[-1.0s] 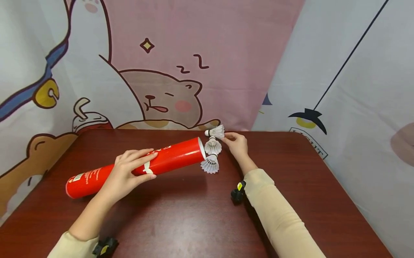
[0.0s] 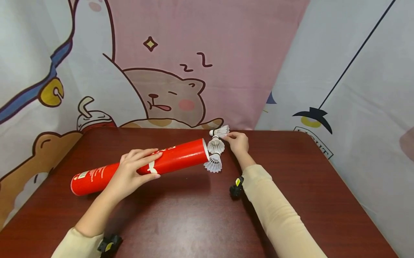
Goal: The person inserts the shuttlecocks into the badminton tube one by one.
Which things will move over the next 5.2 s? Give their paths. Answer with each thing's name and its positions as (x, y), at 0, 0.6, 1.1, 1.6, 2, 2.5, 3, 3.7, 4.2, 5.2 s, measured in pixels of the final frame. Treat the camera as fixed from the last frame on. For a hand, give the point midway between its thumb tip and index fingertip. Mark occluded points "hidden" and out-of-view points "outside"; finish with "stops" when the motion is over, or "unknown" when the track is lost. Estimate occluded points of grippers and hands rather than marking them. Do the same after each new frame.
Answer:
white feather shuttlecock: (221, 132) (224, 134) (230, 134) (235, 134) (230, 137) (223, 145) (214, 151) (209, 149) hidden hidden
right hand: (230, 136) (235, 136) (243, 137) (249, 140) (247, 145) (238, 153) (225, 160) (217, 159) (212, 160) (228, 148)

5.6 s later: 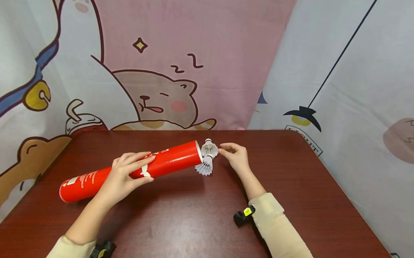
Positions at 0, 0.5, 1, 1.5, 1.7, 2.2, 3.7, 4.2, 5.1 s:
white feather shuttlecock: (210, 148) (210, 148) (212, 148) (216, 144) (218, 143) (219, 142) (208, 156) (205, 156) (203, 158)
right hand: (224, 148) (223, 149) (225, 147) (230, 144) (231, 143) (233, 141) (220, 150) (213, 150) (205, 153)

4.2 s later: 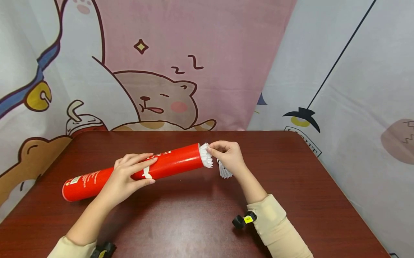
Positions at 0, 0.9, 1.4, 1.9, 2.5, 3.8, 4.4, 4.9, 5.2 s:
white plastic shuttlecock: (224, 171) (224, 171) (224, 171) (224, 171) (224, 171) (225, 168) (227, 169) (228, 162) (228, 160)
right hand: (213, 151) (205, 153) (204, 153) (207, 150) (225, 152) (236, 164) (237, 161) (240, 156) (243, 152)

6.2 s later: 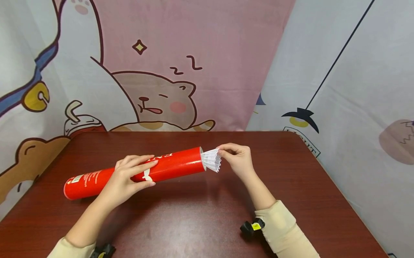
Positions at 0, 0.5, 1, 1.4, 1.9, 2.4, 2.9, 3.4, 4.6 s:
right hand: (222, 151) (211, 154) (210, 155) (207, 157) (204, 159) (207, 156) (217, 154) (239, 154) unknown

